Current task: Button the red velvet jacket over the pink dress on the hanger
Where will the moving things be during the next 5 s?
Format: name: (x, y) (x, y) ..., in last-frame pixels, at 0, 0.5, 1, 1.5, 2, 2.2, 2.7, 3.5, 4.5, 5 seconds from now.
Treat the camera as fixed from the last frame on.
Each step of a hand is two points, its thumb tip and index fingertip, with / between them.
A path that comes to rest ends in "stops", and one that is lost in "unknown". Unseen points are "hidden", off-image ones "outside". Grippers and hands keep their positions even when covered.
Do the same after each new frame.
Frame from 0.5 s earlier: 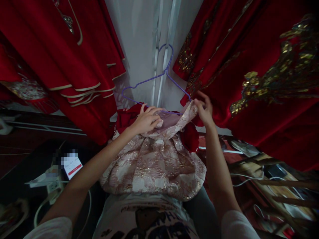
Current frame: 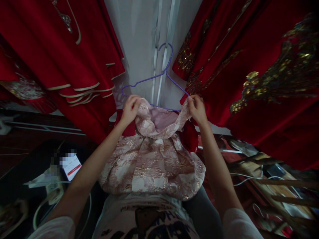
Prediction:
pink brocade dress: (156, 155) (152, 151) (151, 151) (150, 152) (149, 151) (151, 151) (152, 150) (156, 153) (150, 157) (150, 157)
red velvet jacket: (129, 127) (129, 127) (129, 127) (129, 127) (129, 127) (129, 127) (123, 120) (150, 101) (149, 98) (149, 98)
left hand: (139, 101)/(141, 104) (114, 97)/(116, 100) (118, 92)/(120, 94) (116, 95)/(118, 98) (129, 87)/(130, 89) (128, 88)/(130, 92) (122, 97)/(123, 100) (147, 90)/(146, 89) (144, 91)/(143, 92) (145, 94)/(144, 93)
right hand: (189, 98)/(187, 101) (190, 96)/(188, 101) (189, 96)/(188, 100) (189, 95)/(188, 100) (189, 95)/(188, 100) (190, 94)/(190, 102) (190, 94)/(192, 103) (180, 95)/(182, 106) (204, 102)/(205, 94) (209, 94)/(206, 89)

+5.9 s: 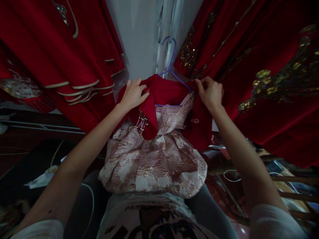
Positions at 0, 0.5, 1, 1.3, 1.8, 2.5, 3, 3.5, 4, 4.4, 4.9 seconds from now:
red velvet jacket: (157, 96) (157, 97) (160, 102) (160, 107) stops
left hand: (148, 92)/(146, 92) (149, 93)/(147, 92) (148, 92)/(146, 90) (160, 111)/(163, 106) (159, 112)/(157, 109) (163, 112)/(165, 109) (163, 113)/(165, 112) stops
right hand: (197, 81)/(198, 85) (190, 96)/(192, 101) (165, 104)/(171, 105) (167, 106)/(173, 108) (166, 113)/(167, 108) (167, 111)/(167, 108) (166, 112)/(167, 107) (167, 110)/(168, 107) stops

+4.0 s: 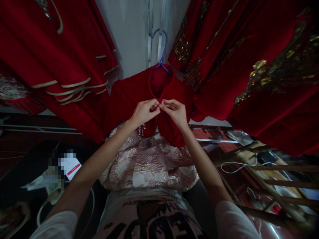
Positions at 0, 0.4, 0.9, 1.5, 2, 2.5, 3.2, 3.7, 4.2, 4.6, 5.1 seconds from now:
left hand: (158, 109)/(159, 108) (158, 108)/(158, 110) (157, 108)/(158, 108) (158, 107)/(159, 108) (157, 109)/(160, 107) (148, 119)/(150, 117) (139, 113)/(137, 109) (139, 112)/(137, 108) (142, 113)/(141, 109) (142, 112)/(142, 111) (143, 124)/(144, 122)
right hand: (161, 107)/(163, 102) (161, 107)/(162, 103) (161, 107)/(161, 101) (160, 105)/(160, 99) (170, 117)/(171, 110) (154, 128)/(157, 121) (151, 119)/(155, 115) (144, 112)/(145, 109) (144, 110)/(143, 108) (145, 109)/(144, 108) (155, 122)/(153, 121)

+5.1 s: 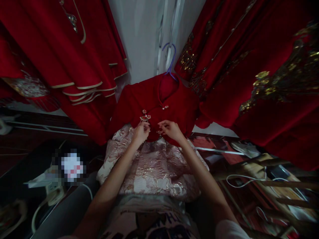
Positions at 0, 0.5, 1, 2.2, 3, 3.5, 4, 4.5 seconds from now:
left hand: (148, 128)/(149, 125) (150, 131)/(152, 129) (149, 133)/(149, 130) (151, 132)/(150, 130) (144, 132)/(146, 129) (151, 132)/(151, 131) (153, 132)/(151, 131) (147, 117)/(148, 116)
right hand: (160, 126)/(158, 125) (162, 133)/(163, 131) (155, 133)/(155, 130) (153, 130)/(153, 128) (166, 124)/(164, 123) (154, 134)/(154, 129) (154, 131)/(155, 130) (162, 136)/(161, 134)

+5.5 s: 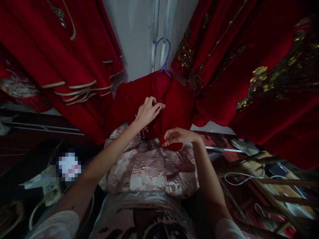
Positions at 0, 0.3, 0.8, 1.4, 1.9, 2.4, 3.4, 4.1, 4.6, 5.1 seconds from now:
pink brocade dress: (151, 163) (151, 163) (151, 163) (151, 163) (151, 163) (154, 151) (154, 151) (153, 156) stops
red velvet jacket: (152, 108) (152, 108) (152, 108) (156, 90) (159, 88) (158, 98) (122, 117) stops
left hand: (160, 109)/(162, 104) (162, 108)/(163, 106) (159, 105)/(158, 106) (133, 89)/(134, 89) (133, 87)/(133, 80) (122, 84)/(123, 90) (124, 88)/(125, 88) (136, 116)/(137, 116) (157, 114)/(157, 116) (156, 116)/(156, 118)
right hand: (167, 143)/(165, 142) (168, 139)/(162, 136) (161, 115)/(160, 109) (181, 91)/(189, 91) (183, 89)/(190, 89) (197, 87)/(195, 100) (192, 96)/(191, 101) (180, 119)/(178, 120) (196, 98)/(194, 99) (205, 103)/(203, 104)

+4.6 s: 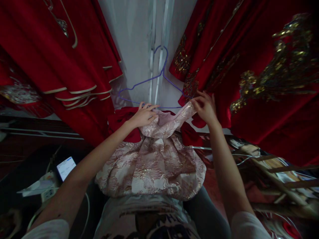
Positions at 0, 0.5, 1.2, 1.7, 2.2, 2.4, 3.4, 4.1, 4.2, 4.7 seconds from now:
red velvet jacket: (123, 119) (123, 119) (123, 119) (123, 119) (123, 119) (123, 119) (117, 113) (134, 114) (135, 113) (139, 108)
left hand: (157, 117)/(156, 119) (155, 119)/(156, 121) (160, 119)/(158, 122) (124, 98)/(125, 98) (116, 99)/(116, 99) (128, 90)/(127, 90) (107, 73)/(103, 76) (147, 98)/(141, 96) unknown
right hand: (193, 101)/(191, 101) (202, 106)/(200, 106) (194, 95)/(192, 95) (188, 92)/(187, 92) (188, 92)/(188, 92) (187, 92)/(187, 92) (188, 91)/(186, 90) (177, 89)/(181, 95) (171, 94)/(175, 96) (159, 96)/(163, 93)

